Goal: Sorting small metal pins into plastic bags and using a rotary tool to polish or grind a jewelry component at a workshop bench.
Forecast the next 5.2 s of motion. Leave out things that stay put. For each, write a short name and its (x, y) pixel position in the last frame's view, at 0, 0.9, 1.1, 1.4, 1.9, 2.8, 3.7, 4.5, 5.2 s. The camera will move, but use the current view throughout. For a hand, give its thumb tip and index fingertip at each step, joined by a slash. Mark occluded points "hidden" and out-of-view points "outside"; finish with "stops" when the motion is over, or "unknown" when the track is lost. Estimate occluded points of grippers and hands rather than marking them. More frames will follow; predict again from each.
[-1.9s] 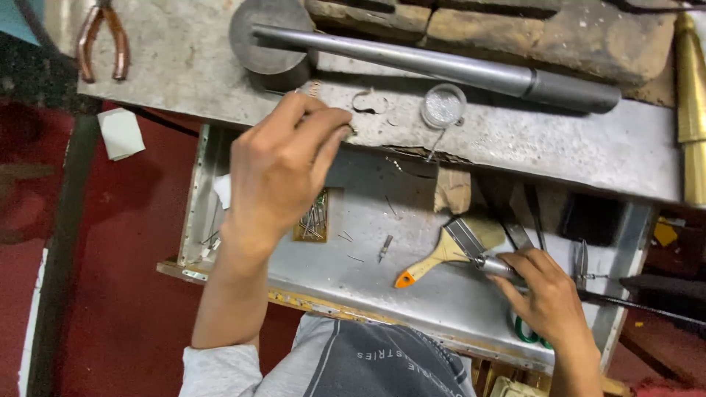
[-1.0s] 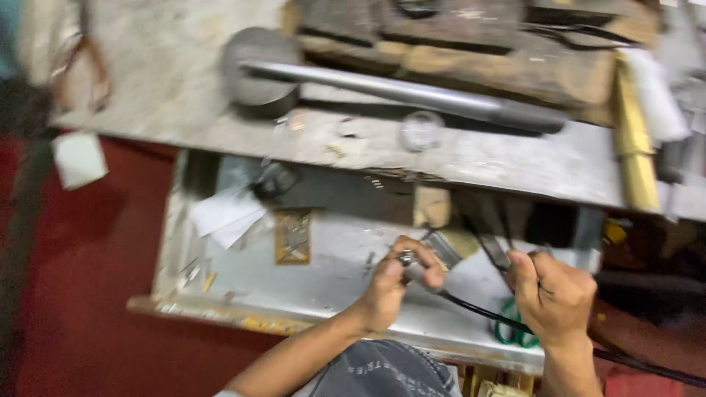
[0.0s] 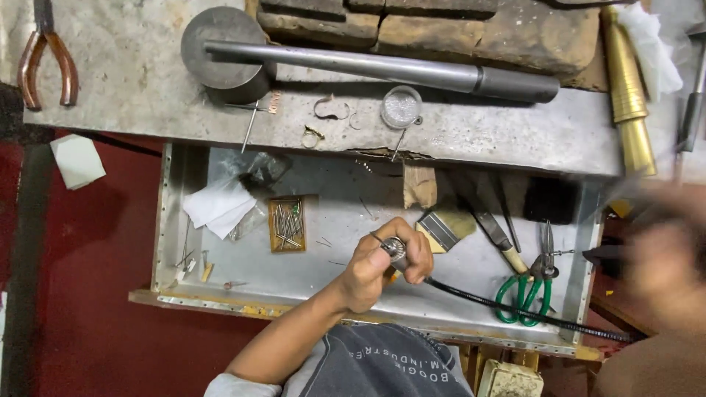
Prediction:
silver rotary tool handpiece: (398, 255) (429, 292) (429, 292) (429, 284) (389, 275) (444, 248) (451, 251) (436, 248) (436, 248)
dark-handled chuck key: (614, 189) (515, 303) (518, 307) (507, 293) (496, 281) (473, 271) (483, 267) (462, 250) (466, 243)
thin metal rod: (378, 239) (427, 259) (437, 264) (454, 271) hidden hidden (302, 124) stops
white paper sheets: (219, 206) (219, 206) (219, 206) (219, 206) (219, 206) (219, 206) (185, 166) (183, 178) (183, 178)
clear plastic bag of metal pins: (247, 223) (247, 223) (247, 223) (247, 223) (247, 223) (247, 223) (247, 223) (236, 231) (397, 258)
left hand: (388, 252)/(414, 261) (428, 305)/(444, 291) (430, 305)/(445, 288) (431, 289)/(445, 288) (369, 247)/(398, 257) (264, 166)/(273, 130) (174, 186)/(161, 181) (227, 239)/(220, 244) (354, 274)/(362, 252)

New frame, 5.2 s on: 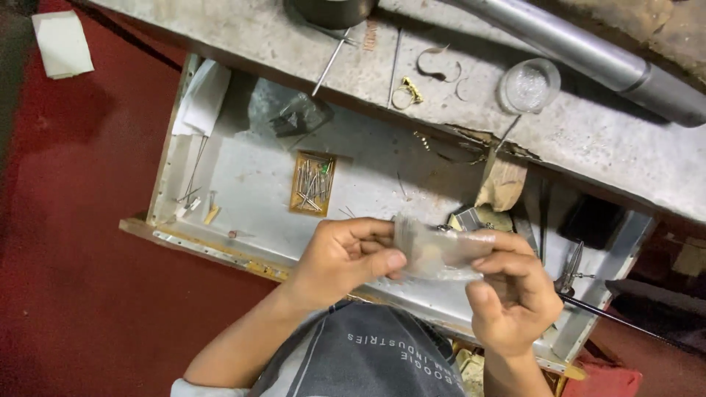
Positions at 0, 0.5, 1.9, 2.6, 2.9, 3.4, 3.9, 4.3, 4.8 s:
clear plastic bag of metal pins: (441, 251) (472, 262) (509, 282) (522, 279) (521, 282) (522, 282) (521, 283) (518, 278) (518, 277)
left hand: (402, 263)/(410, 238) (418, 256)/(426, 252) (443, 278)/(448, 296) (443, 270)/(446, 299) (446, 291)/(445, 293) (449, 298)/(450, 285) (447, 296)/(450, 288) (451, 295)/(456, 281) (449, 292)/(451, 280)
right hand: (477, 278)/(487, 266) (506, 290)/(478, 274) (488, 286)/(487, 263) (495, 283)/(489, 264) stops

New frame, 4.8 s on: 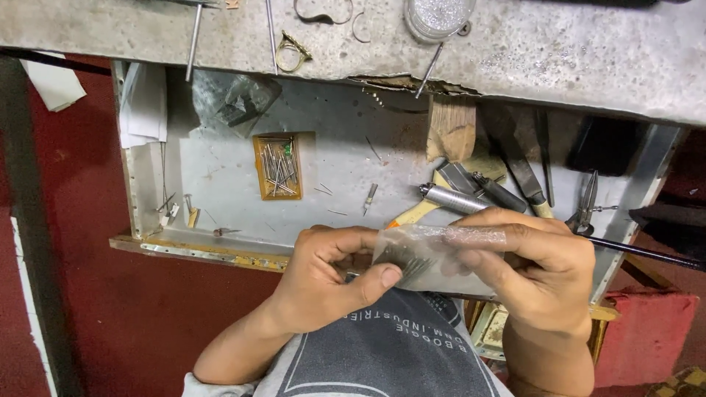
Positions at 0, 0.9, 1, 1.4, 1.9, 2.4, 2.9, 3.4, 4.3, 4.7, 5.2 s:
clear plastic bag of metal pins: (436, 259) (445, 260) (445, 259) (444, 260) (440, 258) (442, 258) (440, 253) (441, 253) (433, 264) (424, 251) (421, 246)
left hand: (398, 273)/(406, 257) (390, 265)/(403, 263) (388, 266)/(386, 288) (391, 272)/(407, 279) (382, 257)/(372, 288) (376, 261)/(395, 285) (377, 259)/(402, 262) (396, 280)/(409, 244) (404, 281)/(404, 237) (399, 277)/(391, 234) (394, 276)/(392, 237)
right hand: (459, 250)/(453, 238) (469, 243)/(460, 237) (469, 243)/(460, 241) (466, 244)/(465, 235) (469, 244)/(468, 230) (476, 242)/(473, 228) (472, 238)/(472, 225) (471, 244)/(474, 230) (488, 266)/(466, 237) (444, 275)/(471, 224) (453, 268)/(476, 223)

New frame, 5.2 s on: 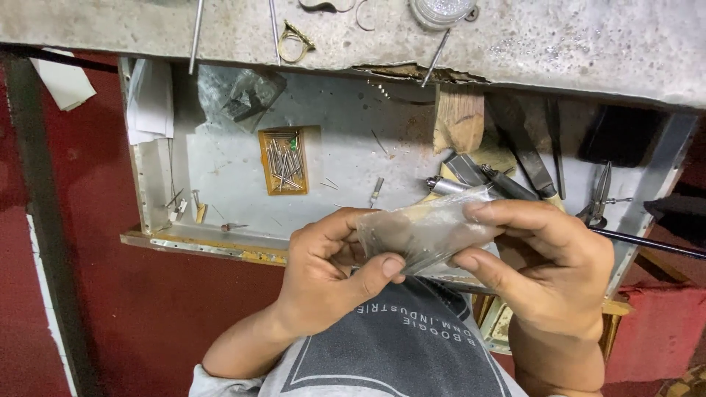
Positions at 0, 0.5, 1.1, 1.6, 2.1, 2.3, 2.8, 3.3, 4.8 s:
clear plastic bag of metal pins: (426, 235) (423, 235) (417, 229) (413, 228) (411, 225) (412, 224) (414, 226) (423, 227) (421, 223)
left hand: (398, 264)/(396, 226) (408, 274)/(399, 222) (409, 269)/(398, 220) (405, 266)/(394, 222) (405, 264)/(392, 220) (406, 264)/(390, 223) (404, 262)/(393, 216) (373, 255)/(396, 202) (377, 258)/(390, 209)
right hand: (459, 257)/(483, 210) (456, 260)/(482, 213) (452, 251)/(468, 221) (448, 255)/(464, 221) (447, 252)/(462, 219) (450, 248)/(464, 217) (454, 244)/(469, 217) (467, 233)/(480, 204) (470, 229)/(481, 200)

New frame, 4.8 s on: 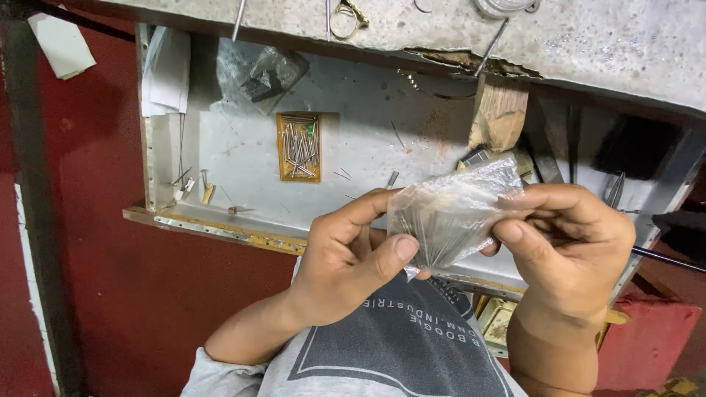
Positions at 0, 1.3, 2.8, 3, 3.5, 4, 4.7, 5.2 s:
wooden drawer with reddish front: hidden hidden (415, 139) (409, 197) (406, 210) stops
small pink-striped zip bag of pins: hidden hidden hidden hidden hidden (247, 104) (346, 210) (414, 186)
clear zip bag with faint red seal: hidden hidden hidden (168, 110) (168, 110) (201, 135) (267, 239) (235, 105)
left hand: (411, 249)/(423, 201) (414, 231)/(418, 203) (177, 134)/(149, 105) (210, 122)/(187, 90) (296, 150)/(296, 114) (235, 103)/(236, 85) (316, 209)/(334, 173) (292, 151)/(281, 110)
right hand: (499, 227)/(512, 199) (503, 245)/(507, 221) (403, 188)/(420, 185) (391, 227)/(414, 229) (393, 247)/(412, 244) (382, 264)/(386, 252) (364, 229)/(370, 212) (440, 196)/(461, 182)

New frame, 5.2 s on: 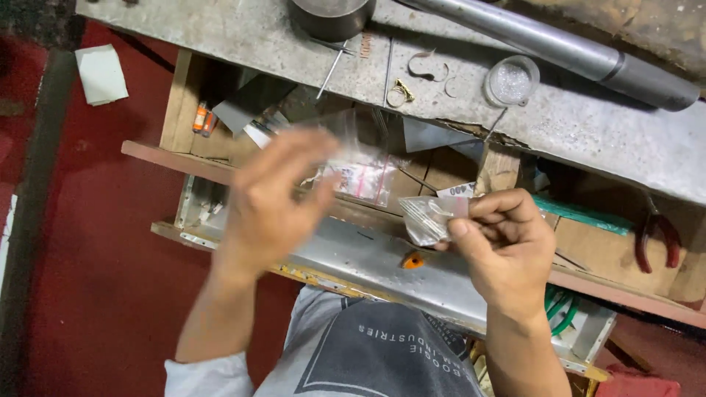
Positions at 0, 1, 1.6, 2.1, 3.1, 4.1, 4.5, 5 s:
small pink-striped zip bag of pins: (434, 217) (450, 250) (446, 253) (442, 249) (449, 249) (455, 255) stops
left hand: (348, 178)/(345, 147) (426, 249)/(427, 235) (437, 259)/(438, 249) (427, 252)/(427, 241) (413, 242)/(433, 231) (415, 255)/(431, 237) (413, 255)/(428, 239) (412, 253)/(424, 245)
right hand: (454, 226)/(470, 217) (459, 265)/(482, 262) (458, 270)/(475, 259) (469, 263)/(467, 237) (480, 253)/(478, 223) (490, 259)/(489, 233) (491, 263)/(492, 240) (490, 268)/(491, 241)

